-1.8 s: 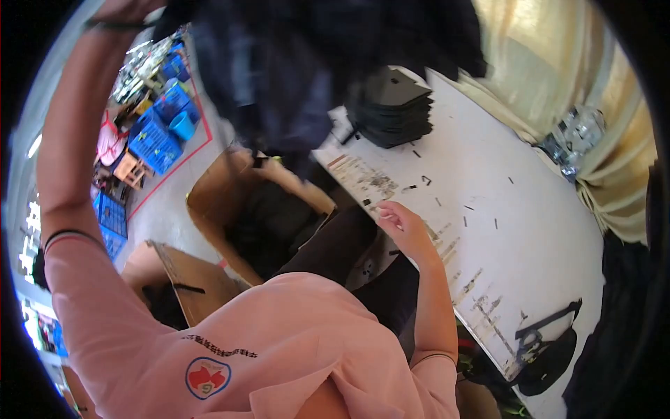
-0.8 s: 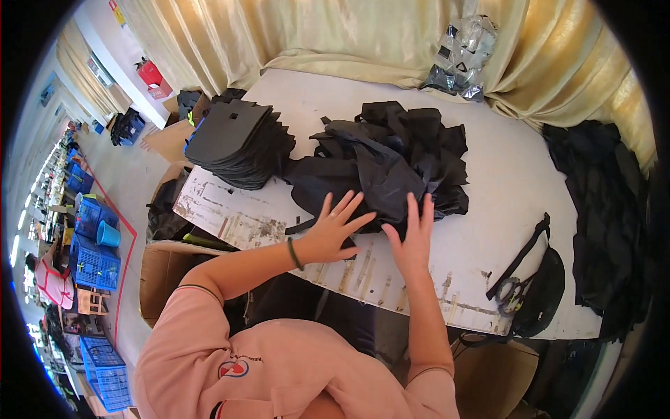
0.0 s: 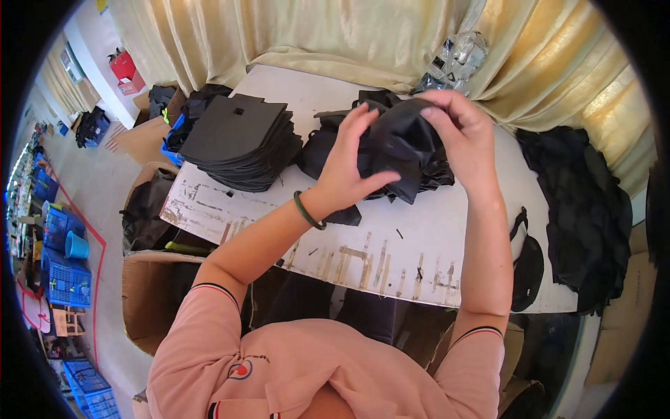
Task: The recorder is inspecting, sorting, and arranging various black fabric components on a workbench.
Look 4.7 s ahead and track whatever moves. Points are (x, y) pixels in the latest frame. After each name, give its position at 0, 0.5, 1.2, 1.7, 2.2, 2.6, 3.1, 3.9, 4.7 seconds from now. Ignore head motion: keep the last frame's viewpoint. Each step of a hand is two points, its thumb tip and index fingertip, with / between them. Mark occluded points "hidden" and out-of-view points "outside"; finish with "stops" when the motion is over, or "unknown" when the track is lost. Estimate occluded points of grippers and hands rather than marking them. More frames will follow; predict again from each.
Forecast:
long black fabric piece with strap: (403, 147) (350, 188) (296, 286) (319, 264) (315, 254) (313, 256) (304, 254) (306, 250) (327, 254)
dark gray slotted foam panel: (232, 128) (232, 128) (232, 128) (232, 128) (232, 128) (232, 128) (232, 128) (237, 125) (315, 190)
left hand: (393, 173)/(379, 120) (346, 150)/(346, 139) (201, 238)/(204, 225) (263, 225)/(252, 222) (239, 203)/(237, 199) (214, 191)/(222, 195) (221, 204)/(221, 207) (232, 158)/(229, 140) (261, 227)/(270, 214)
right hand: (421, 113)/(422, 105) (380, 180)/(412, 144) (395, 327)/(396, 321) (407, 260)/(412, 252) (367, 281)/(370, 247) (369, 280)/(371, 247) (357, 253)/(361, 221) (308, 239)/(305, 237) (342, 210)/(343, 211)

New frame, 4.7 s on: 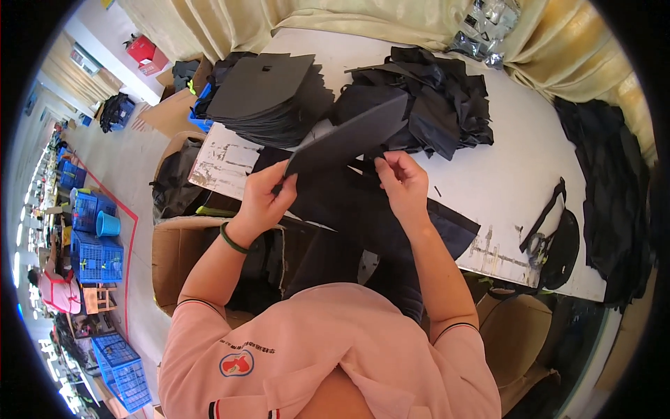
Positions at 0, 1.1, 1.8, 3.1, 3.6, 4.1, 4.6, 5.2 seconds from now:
long black fabric piece with strap: (361, 207) (327, 183) (339, 203) (352, 215) stops
dark gray slotted foam panel: (348, 138) (375, 214) (416, 226) (418, 233) (424, 225) (423, 231) (431, 227) (431, 227)
long black fabric piece with strap: hidden hidden hidden hidden hidden hidden (436, 120) (376, 162)
left hand: (290, 178)/(300, 164) (364, 192)/(363, 185) (227, 170)/(222, 165) (408, 220)/(429, 206) (372, 215)/(398, 191) (321, 197)/(333, 165) (376, 267)/(398, 231) (351, 163)/(360, 154)
right hand: (377, 162)/(378, 163) (394, 204)/(379, 193) (446, 212)/(445, 204) (441, 224)/(435, 200) (450, 218)/(455, 214) (448, 221)/(454, 213) (442, 142)/(452, 141) (364, 206)/(364, 199)

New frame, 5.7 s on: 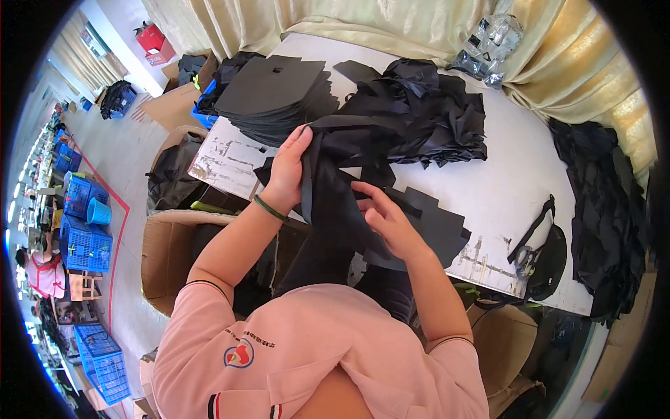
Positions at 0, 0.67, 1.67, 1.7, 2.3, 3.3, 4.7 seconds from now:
long black fabric piece with strap: (337, 173) (327, 185) (412, 211) (415, 212) (433, 235) (365, 216) (343, 204)
left hand: (311, 130)/(325, 127) (278, 157)/(299, 150) (385, 203)/(391, 180) (383, 202)/(390, 181) (322, 200)/(327, 184) (292, 163)/(291, 154) (267, 118)/(265, 95)
right hand: (360, 214)/(356, 189) (356, 215)/(352, 217) (474, 252)/(484, 227) (480, 251)/(489, 228) (566, 250)/(590, 234) (470, 236)/(475, 223) (347, 158)/(341, 153)

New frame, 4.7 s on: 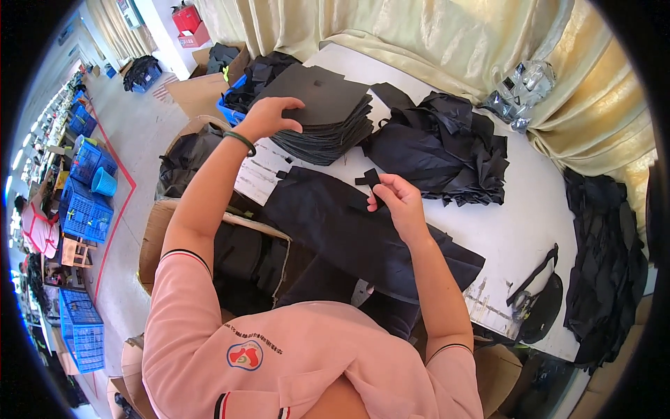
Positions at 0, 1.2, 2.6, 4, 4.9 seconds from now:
dark gray slotted foam panel: (312, 96) (396, 232) (423, 265) (431, 270) (431, 270)
long black fabric piece with strap: hidden hidden hidden (485, 169) (439, 172)
left hand: (299, 129)/(300, 105) (374, 207)/(377, 198) (416, 240)/(429, 228) (394, 284)/(422, 259) (445, 130)/(443, 120)
right hand: (376, 187)/(371, 180) (390, 206)/(385, 198) (434, 251)/(439, 224) (474, 172)/(482, 170) (466, 182)/(491, 163)

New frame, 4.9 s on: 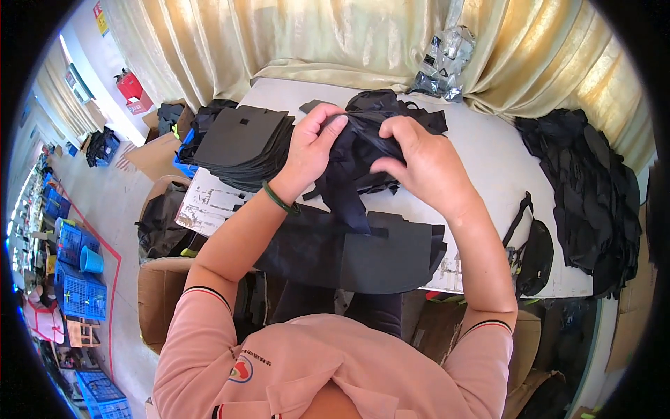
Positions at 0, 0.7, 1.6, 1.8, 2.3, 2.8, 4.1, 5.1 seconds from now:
long black fabric piece with strap: (354, 162) (338, 183) (326, 249) (331, 247) (325, 246) (320, 245) (352, 262) (306, 245)
dark gray slotted foam panel: (239, 136) (239, 136) (239, 136) (239, 136) (239, 136) (239, 136) (315, 226) (383, 252)
left hand: (350, 124)/(348, 116) (303, 159)/(310, 149) (251, 223)/(238, 218) (265, 219)/(252, 214) (235, 205)/(226, 212) (277, 164)/(261, 157) (319, 213)/(320, 196) (246, 199)/(242, 186)
right hand: (380, 162)/(396, 135) (388, 226)/(402, 223) (413, 244)/(417, 236) (397, 248)/(398, 223) (377, 286)/(371, 244) (310, 215)/(306, 203) (334, 205)/(328, 198) (402, 233)/(399, 215)

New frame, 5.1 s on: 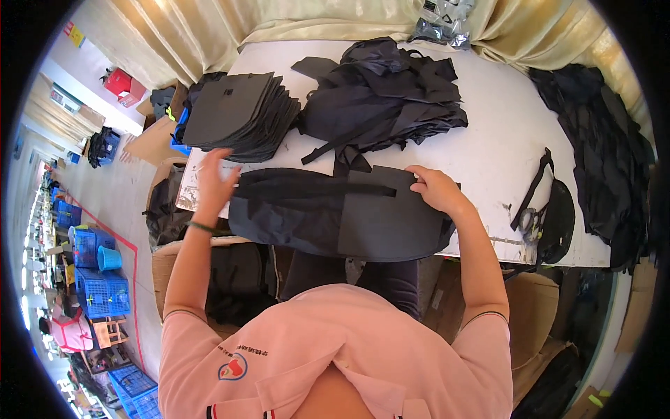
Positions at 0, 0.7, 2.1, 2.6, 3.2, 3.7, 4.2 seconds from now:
long black fabric piece with strap: (309, 212) (292, 225) stops
dark gray slotted foam panel: (392, 215) (385, 220) (386, 228) stops
long black fabric piece with strap: hidden hidden (346, 124) (276, 151) (285, 139) (315, 153) (268, 196)
left hand: (239, 172)/(233, 158) (374, 204)/(396, 187) (356, 187)/(355, 158) (294, 160)/(308, 151) (313, 139)/(287, 127) (319, 155)/(297, 129) (208, 186)/(207, 171)
right hand: (413, 191)/(408, 171) (404, 203)/(402, 171) (319, 188)/(303, 170) (400, 136)/(377, 112) (346, 124)/(323, 111) (313, 142)/(314, 133) (370, 241)/(377, 227)

